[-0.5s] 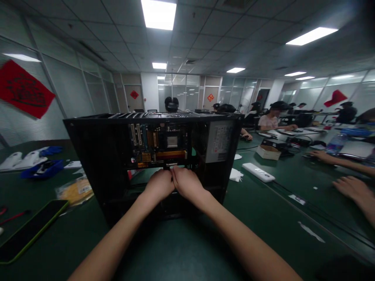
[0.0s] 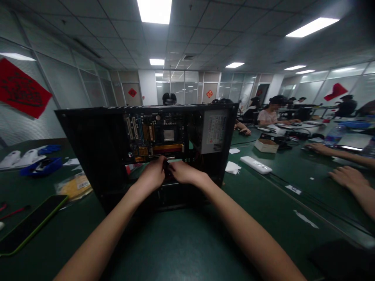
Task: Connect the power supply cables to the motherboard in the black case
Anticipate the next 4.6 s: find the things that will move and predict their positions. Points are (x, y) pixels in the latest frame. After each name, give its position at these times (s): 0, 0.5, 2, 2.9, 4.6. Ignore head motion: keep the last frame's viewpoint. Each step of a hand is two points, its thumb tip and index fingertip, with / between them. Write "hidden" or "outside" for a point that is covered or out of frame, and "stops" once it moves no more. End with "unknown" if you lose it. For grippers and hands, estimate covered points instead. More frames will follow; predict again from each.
multicolored power cable with black 24-pin connector: (166, 167) (164, 173) (163, 166) (139, 136) (138, 148)
power cable bundle with white Molex connectors: hidden hidden hidden (173, 173) (226, 161)
left hand: (162, 168)/(168, 163) (161, 169)/(167, 171) (162, 162)/(166, 160) (148, 139)/(147, 132) (136, 155)/(143, 144)
right hand: (168, 169)/(167, 172) (167, 181)/(166, 181) (164, 153)/(164, 160) (159, 150)/(165, 162) (219, 163)/(215, 165)

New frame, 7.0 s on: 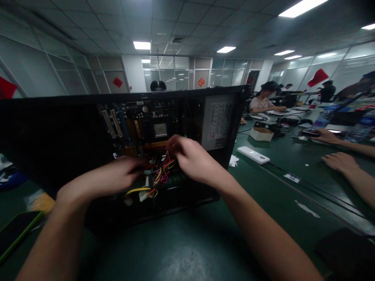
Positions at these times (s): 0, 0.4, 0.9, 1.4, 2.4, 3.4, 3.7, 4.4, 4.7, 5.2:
multicolored power cable with black 24-pin connector: (150, 164) (153, 163) (156, 162) (120, 126) (126, 136) (128, 126) (120, 120) (105, 112) (111, 114) (126, 124)
power cable bundle with white Molex connectors: (155, 183) (164, 194) (157, 186) (160, 188) (240, 139) (179, 229) (186, 225) (177, 214) (167, 209) (182, 156)
left hand: (144, 175)/(154, 172) (153, 171)/(159, 166) (154, 166)/(161, 165) (126, 136)/(127, 133) (138, 150)/(139, 145) (144, 149)/(144, 137) (137, 143)/(138, 136) (123, 130)/(117, 141) (128, 133)/(124, 143) (147, 143)/(139, 151)
right hand: (178, 153)/(164, 152) (180, 156)/(167, 156) (179, 158)/(161, 145) (184, 155)/(166, 152) (233, 163)/(220, 144) (183, 229)/(165, 200) (183, 228)/(182, 205) (182, 223)/(166, 197) (182, 210)/(175, 192) (181, 169)/(181, 171)

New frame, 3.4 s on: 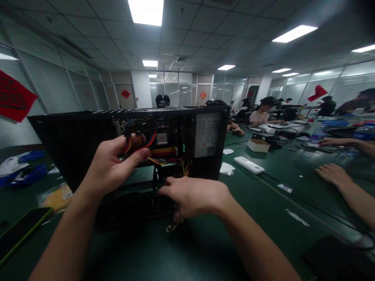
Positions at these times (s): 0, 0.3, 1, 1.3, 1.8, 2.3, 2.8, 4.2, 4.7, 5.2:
multicolored power cable with black 24-pin connector: (139, 134) (135, 130) (126, 125) (130, 127) (138, 133) (158, 150) (161, 160) (164, 167) (166, 161) (161, 162)
power cable bundle with white Molex connectors: (174, 222) (180, 219) (174, 208) (165, 206) (180, 161) hidden hidden hidden hidden hidden
left hand: (150, 152)/(150, 143) (145, 147)/(146, 142) (136, 137)/(131, 145) (139, 139)/(136, 147) (152, 147)/(146, 153) (167, 157)/(164, 161) (166, 156)/(160, 168) (163, 161)/(163, 175) (161, 149)/(170, 162) unknown
right hand: (178, 222)/(163, 197) (178, 221)/(178, 203) (176, 215)/(165, 195) (178, 207)/(173, 192) (180, 173)/(179, 175) (165, 163)/(166, 166) (162, 146)/(163, 151) (169, 164)/(166, 167) (168, 162)/(165, 158) (164, 158)/(168, 153)

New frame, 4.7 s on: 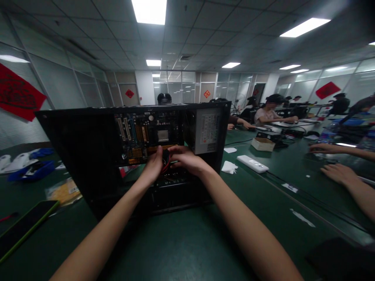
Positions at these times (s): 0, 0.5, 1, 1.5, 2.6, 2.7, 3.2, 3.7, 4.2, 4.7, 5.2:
multicolored power cable with black 24-pin connector: (166, 158) (161, 159) (165, 160) (167, 166) stops
right hand: (167, 159)/(165, 154) (164, 155)/(169, 150) (171, 158)/(169, 154) (171, 165)/(168, 162) (169, 166)/(167, 162) (170, 165)/(167, 163) (171, 170)/(165, 167) (171, 170)/(168, 168) (174, 165)/(171, 165) stops

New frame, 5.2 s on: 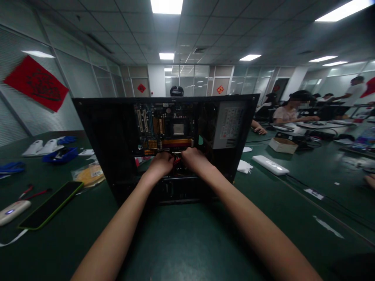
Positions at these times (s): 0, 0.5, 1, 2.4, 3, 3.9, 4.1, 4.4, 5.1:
left hand: (173, 158)/(174, 162) (174, 158)/(174, 165) (173, 159)/(173, 163) (178, 162)/(171, 165) (180, 166)/(176, 170) (181, 154)/(177, 168) (183, 155)/(178, 170) (183, 154)/(176, 165) (177, 151)/(175, 155)
right hand: (185, 157)/(184, 159) (182, 158)/(183, 159) (183, 156)/(183, 157) (186, 159)/(188, 160) (187, 157)/(190, 159) (181, 168)/(175, 167) (180, 173)/(175, 173) (178, 168)/(173, 169) (183, 162)/(174, 155)

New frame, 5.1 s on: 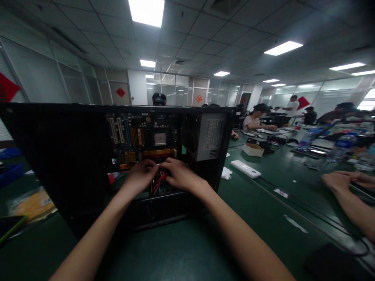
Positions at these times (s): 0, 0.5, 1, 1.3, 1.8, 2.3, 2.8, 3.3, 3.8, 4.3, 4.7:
left hand: (159, 165)/(157, 169) (158, 173)/(161, 171) (154, 175)/(159, 171) (153, 174)/(157, 170) (156, 179)/(161, 176) (153, 172)/(155, 169) stops
right hand: (166, 176)/(156, 169) (168, 176)/(159, 169) (168, 178)/(161, 174) (169, 176)/(164, 173) (168, 178)/(163, 175) (169, 176)/(165, 173) (169, 177)/(165, 174) (168, 174)/(166, 173) (166, 170)/(165, 169) (164, 169)/(163, 168) (163, 166)/(161, 166)

